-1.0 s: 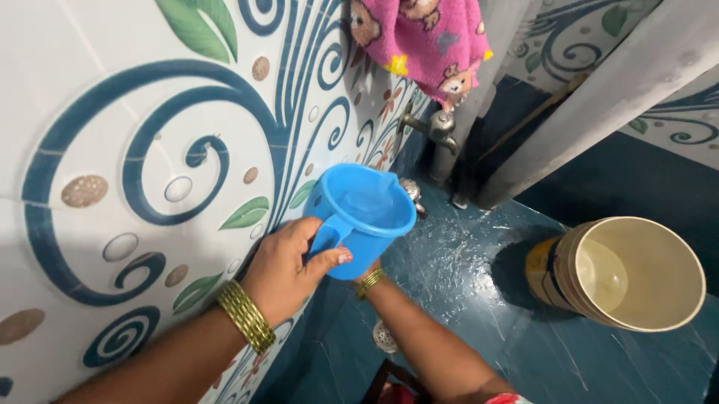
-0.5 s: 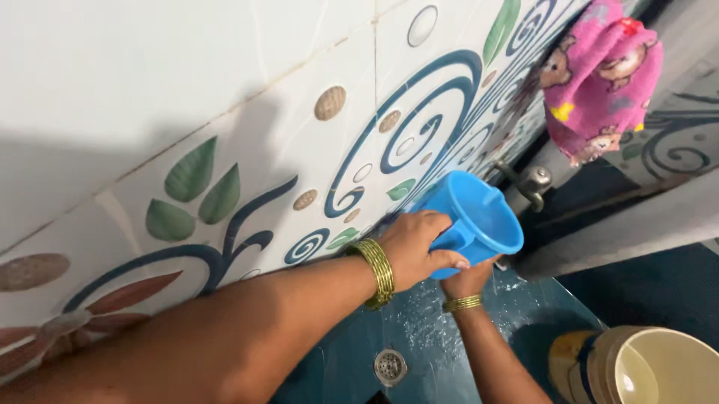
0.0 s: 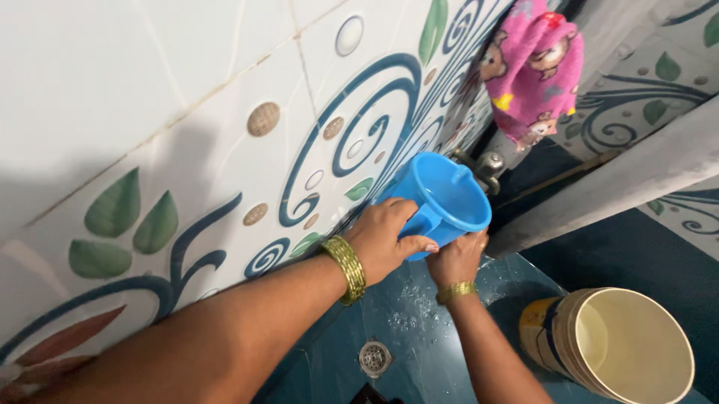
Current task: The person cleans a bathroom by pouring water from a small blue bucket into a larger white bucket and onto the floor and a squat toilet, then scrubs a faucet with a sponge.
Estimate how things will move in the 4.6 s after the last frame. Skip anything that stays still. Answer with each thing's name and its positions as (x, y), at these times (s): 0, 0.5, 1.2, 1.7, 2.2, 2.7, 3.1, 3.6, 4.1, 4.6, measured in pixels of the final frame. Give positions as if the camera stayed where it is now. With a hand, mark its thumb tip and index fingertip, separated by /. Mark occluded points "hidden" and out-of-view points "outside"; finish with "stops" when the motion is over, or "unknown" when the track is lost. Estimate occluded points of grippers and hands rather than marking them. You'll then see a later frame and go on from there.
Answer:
small blue plastic mug: (436, 204) (433, 205) (437, 199) (422, 215) (423, 214) (426, 215) (423, 224) (448, 259) (541, 276) (554, 208)
oval scrub brush: hidden hidden (465, 182) (444, 180) (444, 179) (447, 179) (445, 183) (443, 186) (474, 193) (472, 158)
left hand: (437, 248)/(410, 224) (436, 247)/(409, 224) (431, 246)/(400, 229) (421, 263)/(393, 243) (418, 263)/(392, 244) (420, 261)/(393, 242) (413, 263)/(389, 246) (460, 305)/(434, 298) (558, 316)/(531, 304) (576, 218)/(544, 210)
right hand: (431, 233)/(443, 214) (427, 234)/(437, 216) (445, 210)/(473, 186) (431, 212)/(441, 185) (435, 209)/(440, 185) (431, 209)/(440, 182) (434, 210)/(443, 185) (428, 207)/(440, 180) (469, 229)/(467, 194) (464, 180)/(464, 155)

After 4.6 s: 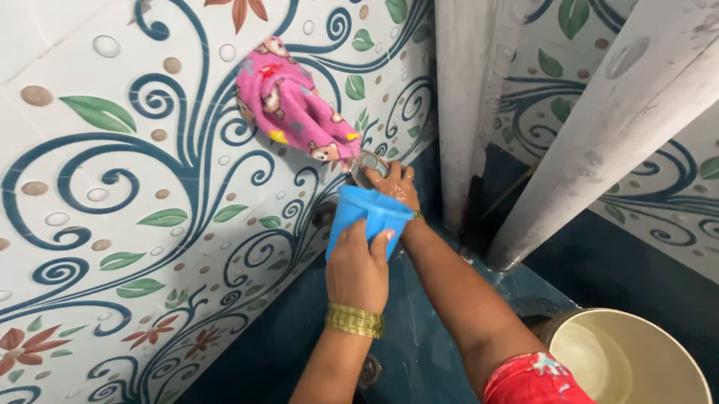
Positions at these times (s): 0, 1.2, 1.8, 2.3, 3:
small blue plastic mug: (368, 221) (384, 264) (372, 285) outside hidden
oval scrub brush: (371, 172) (419, 189) (442, 240) outside hidden
left hand: (386, 230)/(365, 222) (389, 295)/(377, 290) (352, 304)/(360, 311) outside/(672, 386) unknown
right hand: (364, 193)/(363, 170) (417, 185)/(424, 185) (437, 270)/(451, 227) outside unknown

